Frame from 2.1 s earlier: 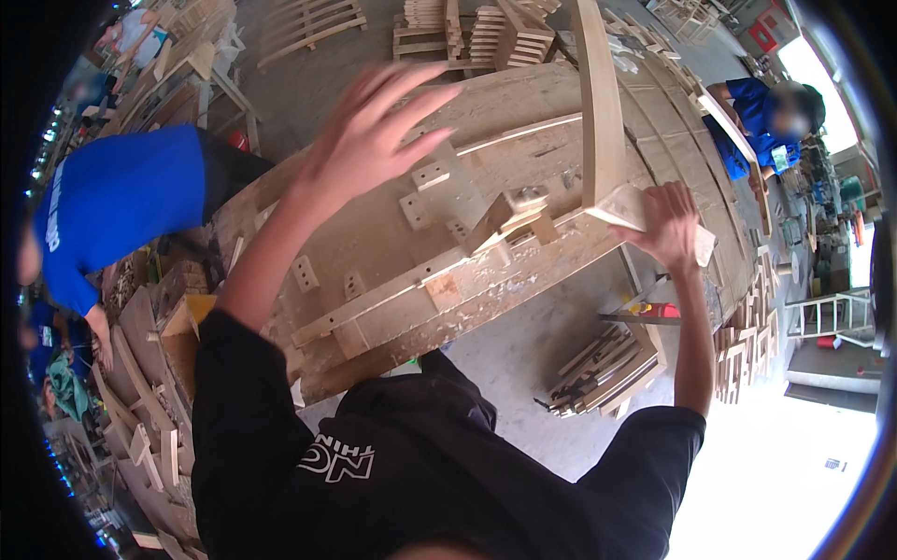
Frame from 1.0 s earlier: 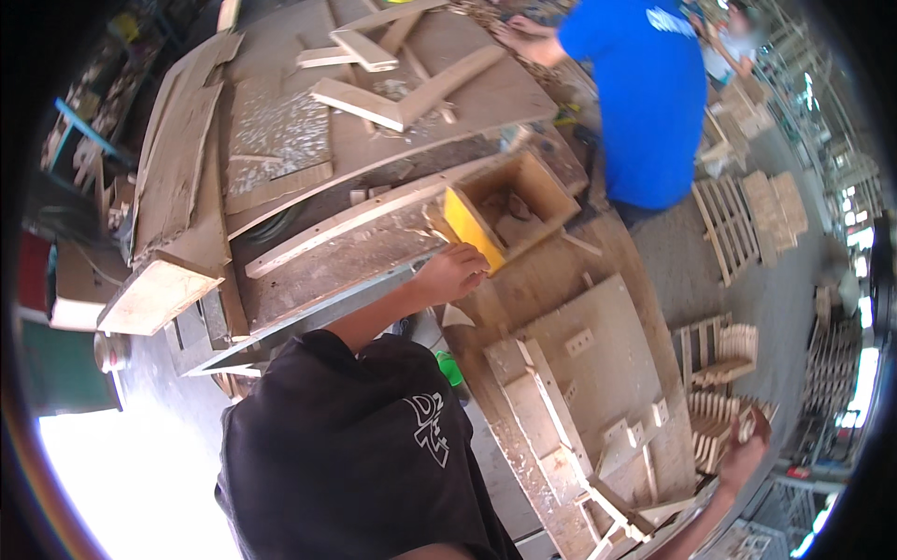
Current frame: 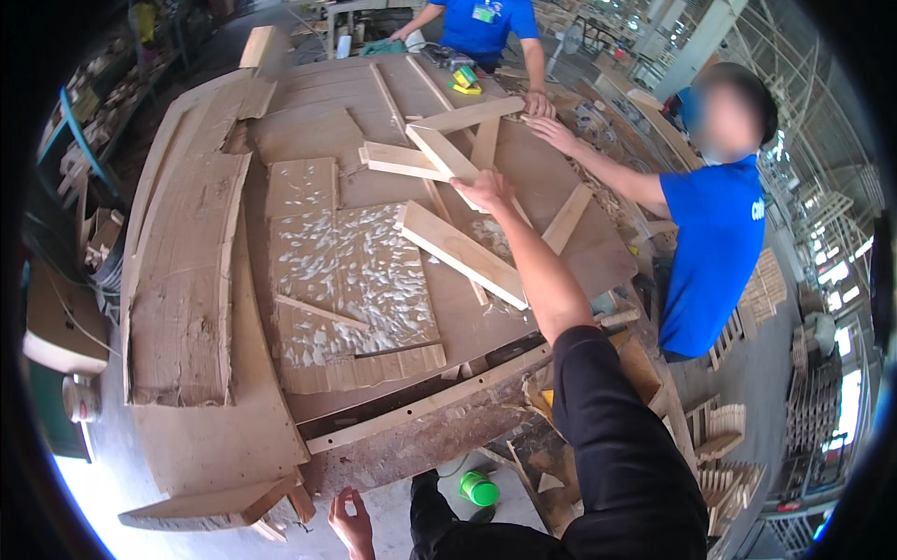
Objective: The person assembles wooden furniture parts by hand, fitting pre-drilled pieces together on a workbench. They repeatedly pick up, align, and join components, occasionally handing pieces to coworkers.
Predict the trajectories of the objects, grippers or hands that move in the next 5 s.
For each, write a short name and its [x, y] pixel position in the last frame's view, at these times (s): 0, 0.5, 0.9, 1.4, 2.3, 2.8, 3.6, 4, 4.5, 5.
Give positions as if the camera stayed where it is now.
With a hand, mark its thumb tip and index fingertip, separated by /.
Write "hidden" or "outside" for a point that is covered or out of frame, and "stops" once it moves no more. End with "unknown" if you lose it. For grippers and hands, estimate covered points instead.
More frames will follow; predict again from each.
L-shaped wooden furniture part: [446, 123] [456, 152] [654, 528] outside [616, 559] outside outside outside outside outside
left hand: [353, 492]/[350, 488] [360, 461]/[357, 457] [552, 496]/[587, 454] [586, 551]/[607, 546] [597, 544]/[627, 533] [593, 537]/[622, 525] [578, 525]/[606, 514] [594, 542]/[623, 532] [585, 514]/[601, 481] [577, 506]/[592, 475]
right hand: [448, 183]/[479, 181] [539, 228]/[559, 209] [736, 508]/[738, 501] outside outside outside outside outside outside outside

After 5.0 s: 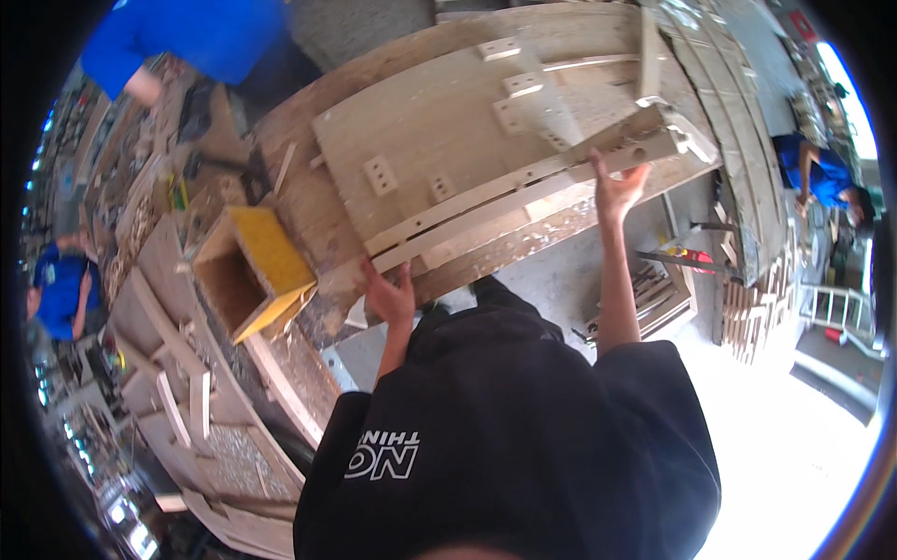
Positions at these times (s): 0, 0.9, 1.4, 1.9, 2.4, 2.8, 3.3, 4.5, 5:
L-shaped wooden furniture part: [540, 192] [561, 217] [800, 101] [697, 73] [677, 63] [677, 63] hidden hidden hidden
L-shaped wooden furniture part: [182, 353] [182, 353] [182, 353] [182, 353] [182, 353] [182, 353] [182, 353] [160, 337] [471, 300]
left hand: [409, 261]/[362, 252] [480, 269]/[474, 222] [579, 74]/[614, 12] [363, 187]/[354, 163] [348, 247]/[339, 227] [363, 267]/[358, 271] [310, 392]/[313, 398] [295, 439]/[288, 436] [382, 322]/[364, 289]
right hand: [595, 152]/[634, 146] [642, 268]/[590, 277] [784, 264]/[751, 181] [708, 134]/[686, 114] [721, 128]/[724, 130] [733, 128]/[724, 143] [292, 267]/[309, 255] [103, 351]/[90, 315] [589, 348]/[519, 246]

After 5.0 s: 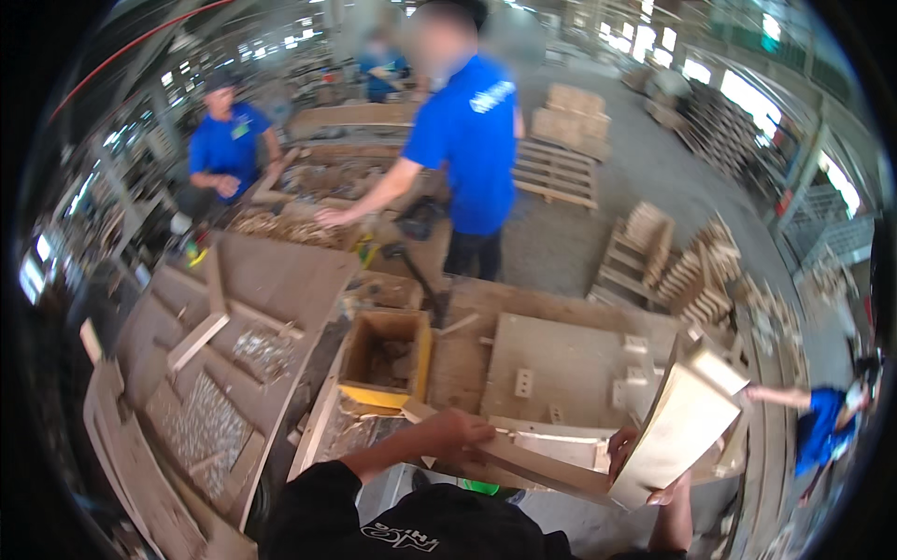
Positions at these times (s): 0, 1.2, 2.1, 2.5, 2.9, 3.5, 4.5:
L-shaped wooden furniture part: [561, 476] [601, 447] [614, 423] [597, 458] [600, 450] [620, 446] [628, 442]
left hand: [479, 464]/[485, 437] [544, 451]/[555, 419] [530, 452]/[541, 418] [524, 454]/[531, 422] [541, 455]/[554, 424] [552, 456]/[568, 424] [553, 459]/[573, 426]
right hand: [643, 494]/[630, 437] [648, 447]/[672, 449] [666, 431]/[711, 442] [656, 428]/[699, 448] [631, 443]/[675, 455] [699, 421]/[724, 416] [681, 440]/[719, 419]

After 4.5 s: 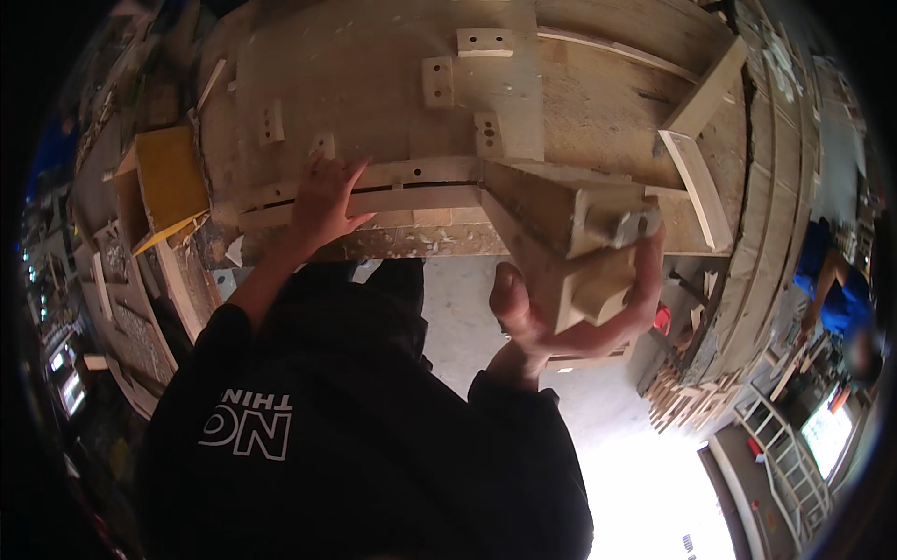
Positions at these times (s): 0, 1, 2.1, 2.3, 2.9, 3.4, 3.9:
L-shaped wooden furniture part: [442, 197] [446, 196] [408, 202] [401, 195] [402, 195] [406, 198] [415, 199]
left hand: [366, 211]/[368, 157] [360, 218]/[365, 160] [386, 207]/[382, 156] [384, 213]/[383, 160] [385, 217]/[387, 161] [387, 212]/[382, 157] [385, 210]/[384, 158]
right hand: [489, 273]/[657, 232] [547, 320]/[641, 239] [767, 323]/[604, 120] [780, 346]/[600, 167] [723, 304]/[610, 190] [574, 206]/[607, 150] [592, 306]/[727, 258]

